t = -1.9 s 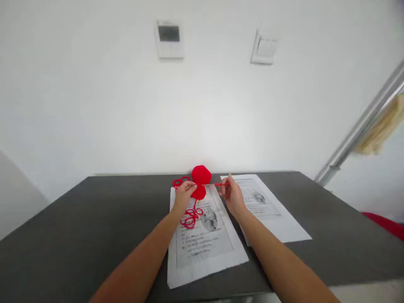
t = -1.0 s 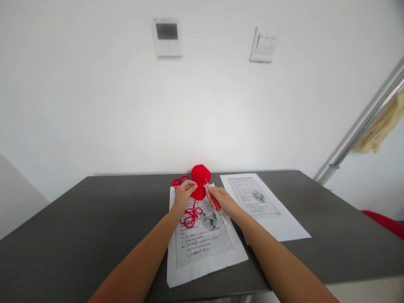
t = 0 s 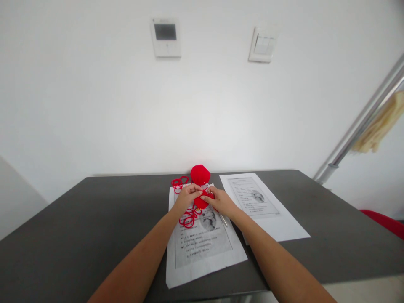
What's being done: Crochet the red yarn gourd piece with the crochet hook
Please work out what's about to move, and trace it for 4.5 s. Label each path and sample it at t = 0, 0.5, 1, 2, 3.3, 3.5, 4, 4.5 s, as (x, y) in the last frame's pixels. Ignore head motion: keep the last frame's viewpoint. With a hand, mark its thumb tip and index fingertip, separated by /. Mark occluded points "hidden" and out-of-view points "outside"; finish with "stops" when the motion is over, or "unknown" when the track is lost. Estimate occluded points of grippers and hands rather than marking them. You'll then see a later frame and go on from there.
red-handled crochet hook: (217, 210) (218, 209) (218, 212) (213, 202) (214, 208) (213, 209) stops
left hand: (204, 193)/(201, 192) (200, 192)/(200, 191) (196, 188)/(196, 188) (204, 198)/(200, 192) (199, 188)/(196, 192) (199, 186)/(197, 191) (198, 185)/(198, 189) (186, 179)/(187, 186)
right hand: (202, 198)/(208, 199) (201, 196)/(208, 203) (200, 203)/(208, 209) (203, 197)/(209, 205) (201, 200)/(208, 207) (200, 201)/(206, 207) stops

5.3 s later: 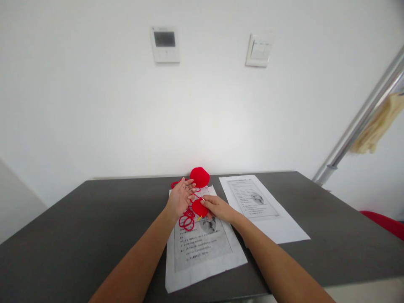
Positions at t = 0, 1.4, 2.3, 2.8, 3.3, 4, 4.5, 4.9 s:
red-handled crochet hook: (212, 211) (214, 206) (216, 204) (221, 191) (220, 194) (225, 188) (224, 190) (222, 193)
red crocheted gourd piece: (200, 207) (202, 198) (198, 199) (200, 199) stops
left hand: (186, 178)/(193, 181) (199, 189)/(203, 194) (202, 195)/(204, 185) (204, 196)/(205, 186) (204, 192)/(203, 183) (201, 191)/(203, 184) (204, 193)/(205, 185) (204, 191)/(205, 185)
right hand: (199, 202)/(204, 210) (204, 194)/(204, 200) (209, 195)/(208, 194) (209, 187)/(209, 193) (208, 190)/(204, 187) (213, 186)/(210, 188) (211, 189)/(208, 189) (209, 190)/(205, 189)

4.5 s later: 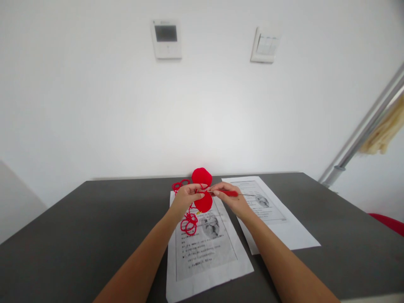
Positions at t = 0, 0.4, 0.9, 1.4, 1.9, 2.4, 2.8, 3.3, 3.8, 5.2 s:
red-handled crochet hook: (229, 193) (226, 196) (228, 192) (227, 191) (228, 190) (229, 192) (228, 196) (223, 202) (220, 205) (223, 195)
left hand: (206, 195)/(208, 187) (207, 193)/(208, 187) (207, 193)/(206, 186) (206, 196)/(207, 189) (204, 199)/(207, 192) (204, 201)/(208, 193) (204, 200)/(206, 193) (202, 196)/(204, 192) (203, 191)/(203, 183) (196, 193)/(200, 188)
right hand: (214, 191)/(211, 191) (212, 193)/(208, 191) (213, 190)/(210, 190) (213, 190)/(211, 191) (217, 189)/(214, 193) (216, 193)/(214, 198) (213, 195)/(211, 199) (211, 199)/(208, 203) (210, 199)/(205, 196) (211, 193)/(210, 195)

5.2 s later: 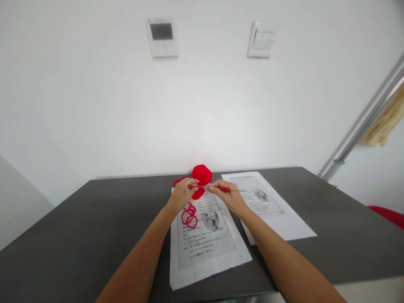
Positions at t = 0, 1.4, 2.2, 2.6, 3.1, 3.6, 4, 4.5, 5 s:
red-handled crochet hook: (222, 189) (223, 193) (219, 197) (221, 197) (222, 194) (224, 189) (224, 190) (221, 198) (221, 195)
red crocheted gourd piece: (198, 193) (201, 196) (196, 200) (190, 197) (185, 197) (187, 198) (189, 198) (192, 198) (196, 200)
left hand: (196, 188)/(200, 184) (206, 189)/(205, 175) (204, 195)/(208, 186) (197, 194)/(203, 183) (192, 193)/(199, 186) (194, 194)/(199, 188) (196, 194)/(199, 188) (199, 194)/(198, 189) (202, 195)/(205, 184)
right hand: (210, 188)/(209, 190) (209, 189)/(206, 189) (205, 195)/(201, 193) (206, 195)/(201, 193) (207, 193)/(203, 192) (209, 189)/(207, 190) (209, 188)/(207, 188) (208, 195)/(202, 194) (206, 193)/(204, 192)

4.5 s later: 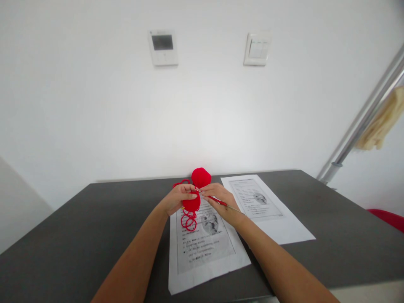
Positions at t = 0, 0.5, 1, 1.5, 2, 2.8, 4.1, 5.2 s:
red-handled crochet hook: (219, 201) (220, 199) (223, 194) (225, 191) (225, 195) (219, 203) (218, 200) (223, 189)
red crocheted gourd piece: (191, 202) (195, 203) (198, 200) (198, 203) (198, 203) (200, 200) (197, 197) (197, 202)
left hand: (198, 198)/(197, 192) (201, 199)/(204, 188) (201, 194)/(201, 188) (201, 195)/(202, 189) (202, 196)/(202, 189) (201, 192)/(203, 187) (198, 191)/(200, 183) (201, 197)/(201, 193)
right hand: (206, 199)/(201, 198) (205, 196)/(203, 196) (208, 193)/(205, 191) (211, 191)/(209, 194) (211, 194)/(208, 197) (207, 198)/(203, 199) (207, 196)/(203, 195) (210, 190)/(209, 191)

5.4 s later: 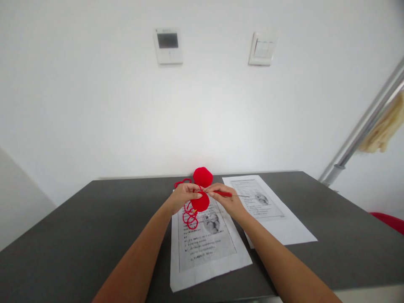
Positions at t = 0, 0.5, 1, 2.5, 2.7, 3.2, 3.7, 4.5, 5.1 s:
red-handled crochet hook: (224, 194) (224, 195) (217, 205) (223, 198) (222, 199) (224, 198) (226, 195) stops
red crocheted gourd piece: (201, 202) (202, 199) (204, 194) (189, 197) (186, 197) (185, 201) (192, 201) (200, 200) (198, 200)
left hand: (204, 197)/(204, 193) (206, 195)/(207, 185) (210, 190)/(210, 183) (198, 194)/(202, 188) (195, 194)/(201, 190) (193, 198)/(198, 195) (200, 198)/(200, 194) (203, 193)/(205, 186) (200, 193)/(202, 185)

